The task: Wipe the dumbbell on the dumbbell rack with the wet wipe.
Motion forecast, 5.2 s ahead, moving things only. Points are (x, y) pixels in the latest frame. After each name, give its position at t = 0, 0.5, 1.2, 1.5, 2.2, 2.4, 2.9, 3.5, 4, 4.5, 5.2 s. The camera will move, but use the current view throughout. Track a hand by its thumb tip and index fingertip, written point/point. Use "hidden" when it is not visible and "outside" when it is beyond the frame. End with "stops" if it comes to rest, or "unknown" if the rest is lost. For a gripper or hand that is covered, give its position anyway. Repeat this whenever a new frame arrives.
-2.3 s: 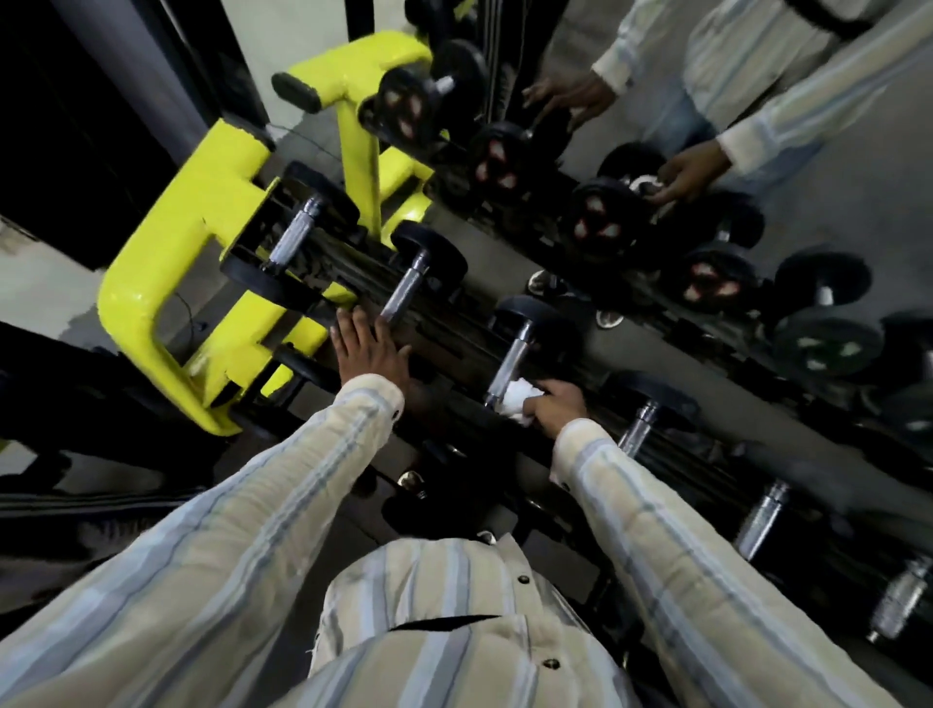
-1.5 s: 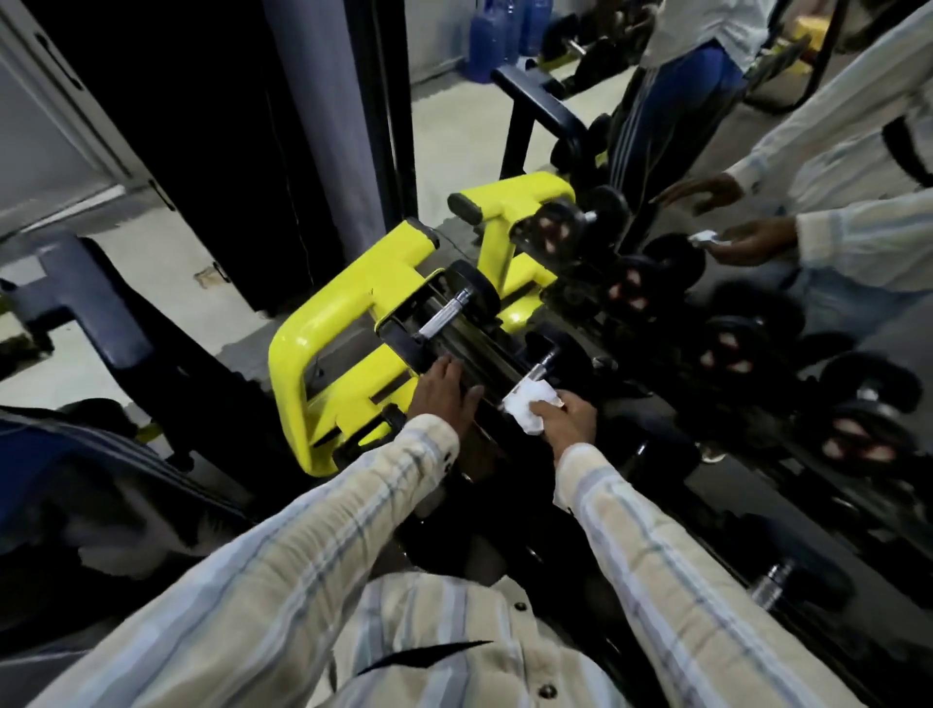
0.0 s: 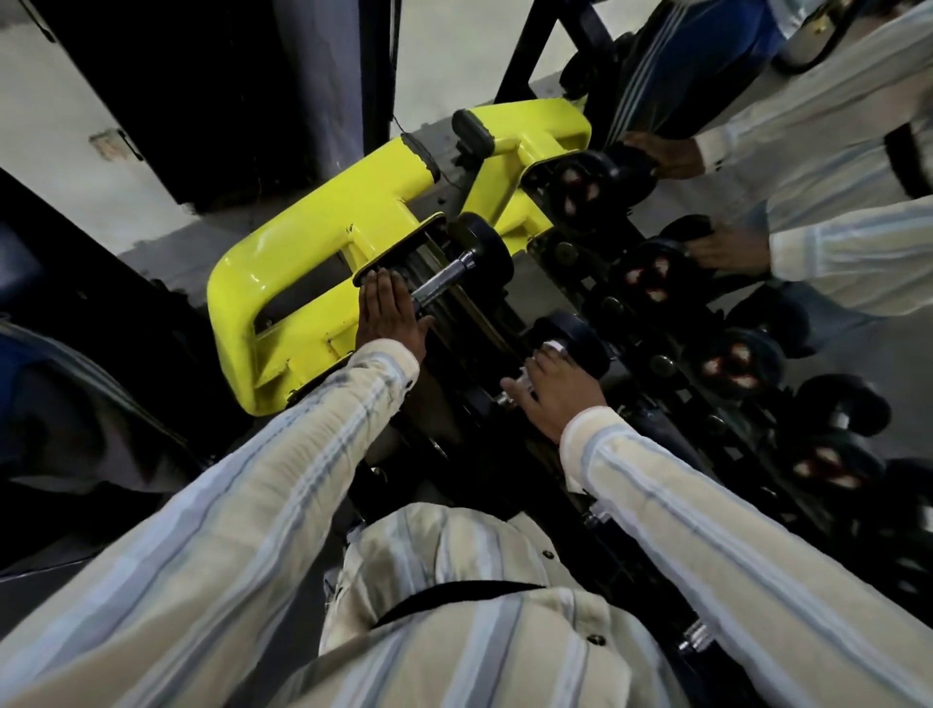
white wet wipe: (531, 372) (529, 376) (546, 358) (549, 358) (525, 388) (524, 387) (519, 416) (598, 434) (569, 415) (536, 376) (527, 370)
left hand: (427, 325)/(390, 280) (427, 327)/(392, 282) (426, 325)/(392, 288) (425, 325)/(392, 285) (426, 324)/(392, 285) (427, 323)/(394, 285) (455, 343)/(435, 321) (521, 445)/(518, 436) (461, 451)/(475, 439) (481, 453)/(492, 433) (416, 321)/(385, 281)
right hand: (507, 381)/(534, 374) (493, 391)/(526, 386) (505, 380)/(550, 359) (499, 361)/(544, 361) (565, 327)/(533, 342) (536, 339)/(516, 346) (509, 414)/(517, 412) (596, 437)/(605, 426) (575, 413)/(576, 409) (557, 389)/(537, 375) (485, 413)/(507, 391)

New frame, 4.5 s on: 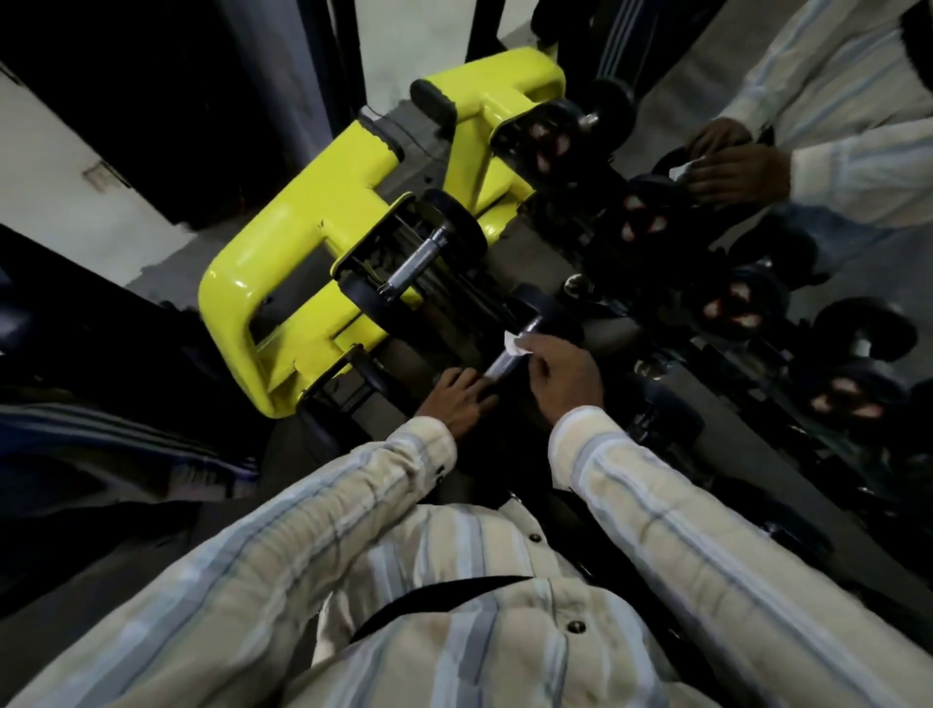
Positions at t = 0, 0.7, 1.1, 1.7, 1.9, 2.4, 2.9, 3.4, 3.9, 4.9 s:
white wet wipe: (516, 346) (509, 342) (491, 356) (516, 340) (512, 345) (521, 338) (522, 344) (491, 376) (502, 368) (500, 361)
left hand: (476, 429)/(484, 408) (393, 307)/(356, 272) (399, 308)/(358, 276) stops
right hand: (538, 357)/(517, 345) (469, 390)/(493, 364) (463, 409)/(477, 369) (479, 382)/(502, 347) (476, 387)/(504, 344) (476, 372)/(519, 340) (480, 333)/(504, 342) (497, 328)/(517, 359) (508, 330)/(501, 348) (439, 363)/(469, 373)

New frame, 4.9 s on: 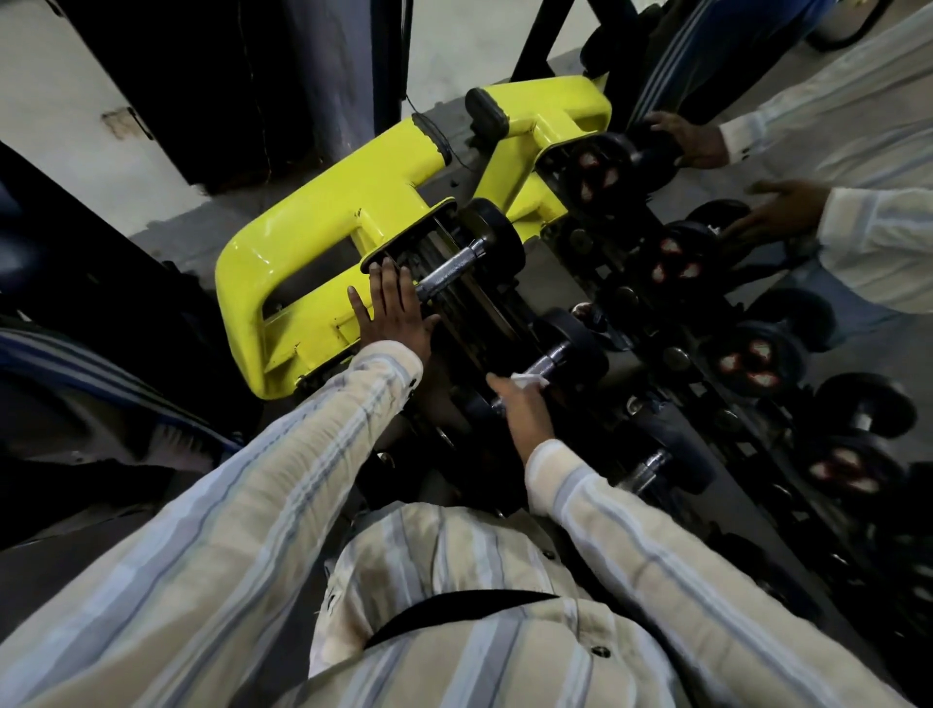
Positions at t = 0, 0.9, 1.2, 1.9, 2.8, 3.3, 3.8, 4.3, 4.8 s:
white wet wipe: (528, 382) (520, 372) (518, 369) (454, 278) (435, 266) (454, 251) (441, 262) (458, 244) (461, 257)
left hand: (432, 316)/(397, 271) (434, 321)/(400, 278) (434, 319)/(402, 283) (406, 310)/(384, 269) (403, 285)/(392, 263) (408, 293)/(402, 267) (409, 304)/(407, 272) stops
right hand: (468, 376)/(491, 389) (480, 394)/(496, 407) (533, 396)/(532, 388) (476, 287)/(463, 273) (453, 328)/(424, 289) (467, 312)/(453, 264) (470, 314)/(440, 270) (430, 268)/(460, 251) (472, 236)/(461, 239)

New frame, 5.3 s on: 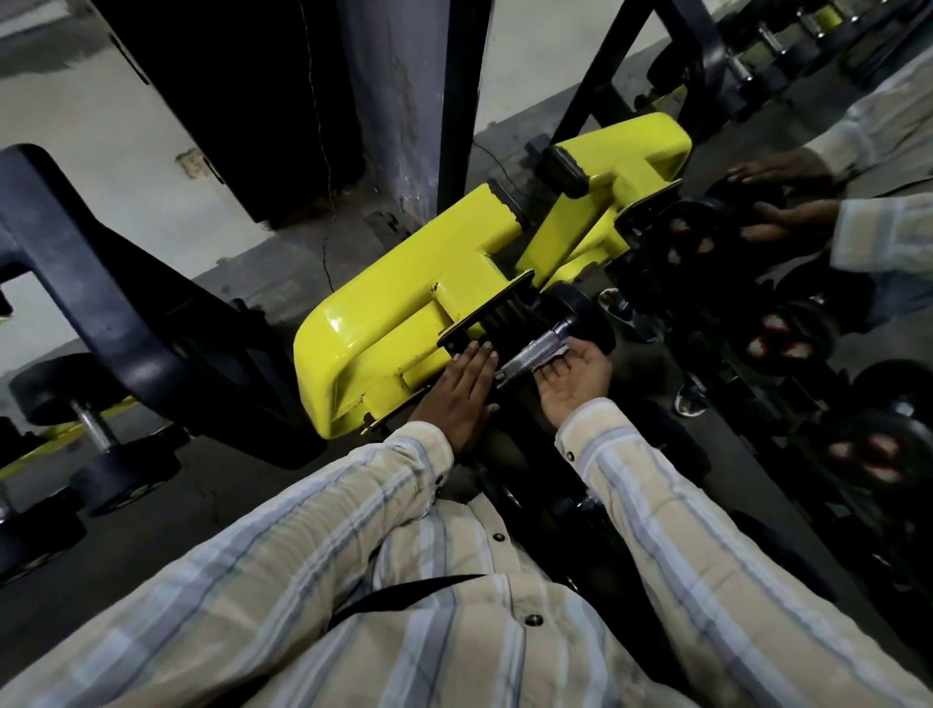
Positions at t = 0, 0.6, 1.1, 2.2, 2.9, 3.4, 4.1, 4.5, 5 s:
white wet wipe: (542, 352) (510, 367) (508, 369) (530, 342) (590, 400) (595, 409) (552, 351) (533, 350) (522, 343)
left hand: (494, 402)/(489, 357) (492, 401)/(489, 356) (494, 401)/(491, 357) (495, 405)/(488, 367) (491, 417)/(484, 407) (513, 426)/(507, 427) (497, 411)/(488, 415) (520, 411)/(483, 349) (507, 410)/(479, 350)
right hand: (558, 342)/(542, 339) (551, 333)/(514, 354) (546, 328)/(506, 354) (527, 382)/(534, 351) (595, 411)/(597, 405) (584, 417)/(589, 404) (571, 357)/(556, 342) (543, 376)/(539, 339) (489, 406)/(510, 359)

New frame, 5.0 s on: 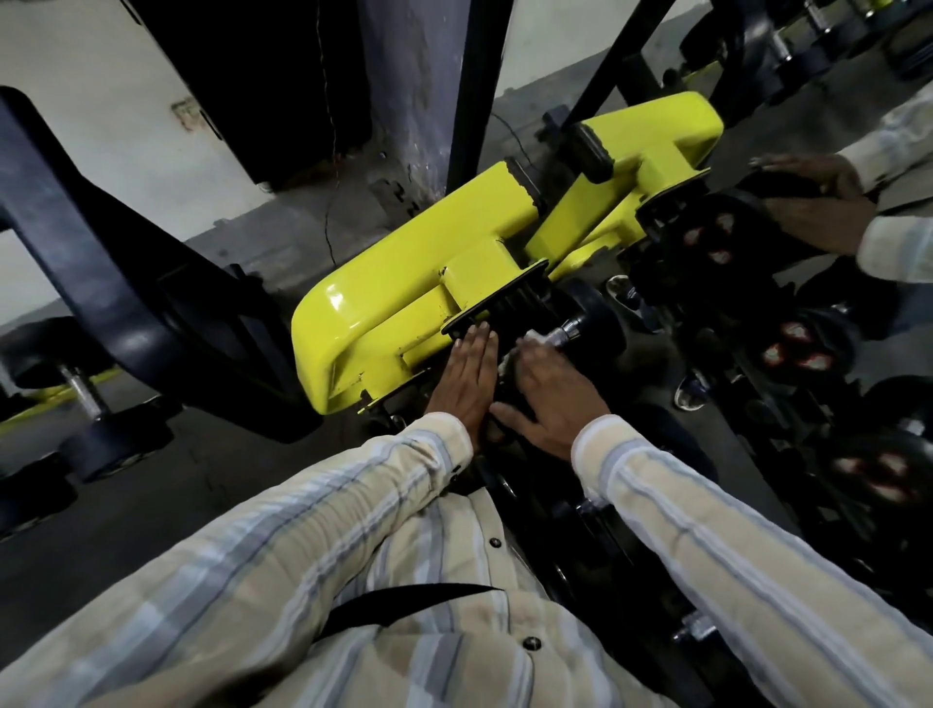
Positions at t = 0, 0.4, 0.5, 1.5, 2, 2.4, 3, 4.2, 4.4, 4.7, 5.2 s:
white wet wipe: (534, 340) (520, 349) (521, 348) (536, 340) (547, 332) (532, 360) (518, 367) (507, 356) (526, 343) (550, 330) (533, 349)
left hand: (512, 407)/(487, 342) (508, 391)/(486, 341) (518, 409)/(488, 340) (498, 381)/(485, 337) (491, 380)/(487, 346) (521, 436)/(485, 342) (523, 430)/(485, 341) (523, 423)/(486, 341) (528, 415)/(492, 335) (493, 370)/(486, 337) (520, 433)/(487, 339)
right hand: (495, 405)/(519, 354) (484, 397)/(507, 361) (493, 392)/(520, 353) (491, 371)/(542, 339) (501, 314)/(557, 331) (561, 319)/(525, 342) (544, 314)/(520, 334) (488, 382)/(520, 354) (490, 364)/(547, 335) (498, 335)/(558, 335) (536, 339)/(528, 339)

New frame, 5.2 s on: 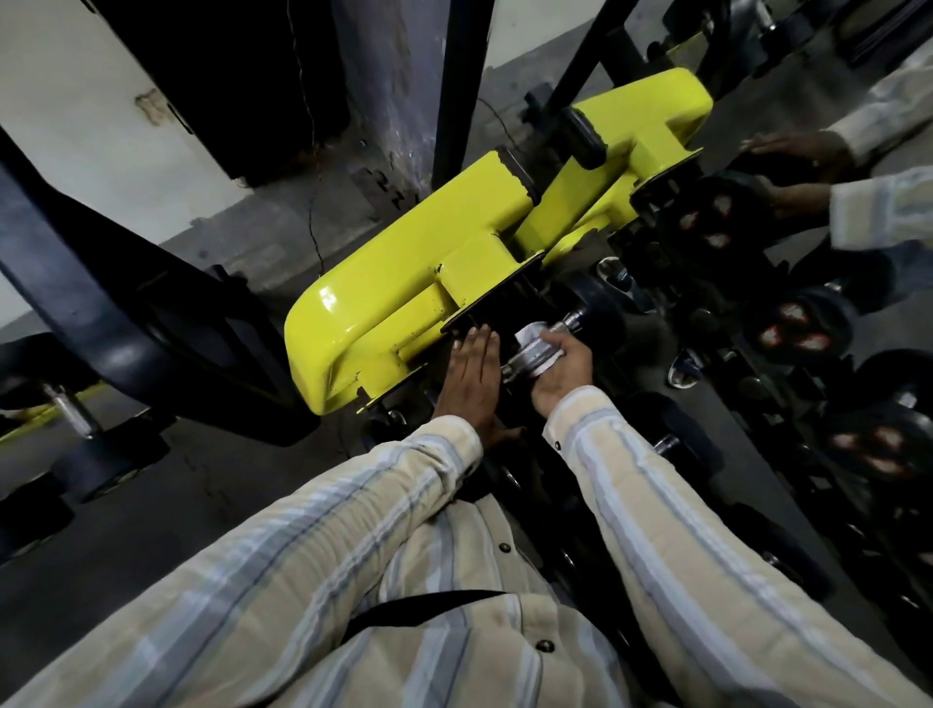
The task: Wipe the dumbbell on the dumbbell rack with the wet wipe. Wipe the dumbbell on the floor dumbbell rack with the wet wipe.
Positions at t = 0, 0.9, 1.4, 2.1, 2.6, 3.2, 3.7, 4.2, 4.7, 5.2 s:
white wet wipe: (536, 346) (590, 411) (664, 496) outside outside outside outside outside outside outside
left hand: (527, 430)/(489, 338) (545, 437)/(521, 390) (616, 514)/(590, 481) outside/(737, 700) outside outside outside outside outside outside
right hand: (539, 336)/(531, 336) (595, 407)/(592, 410) (660, 498)/(666, 491) outside outside outside outside outside outside outside

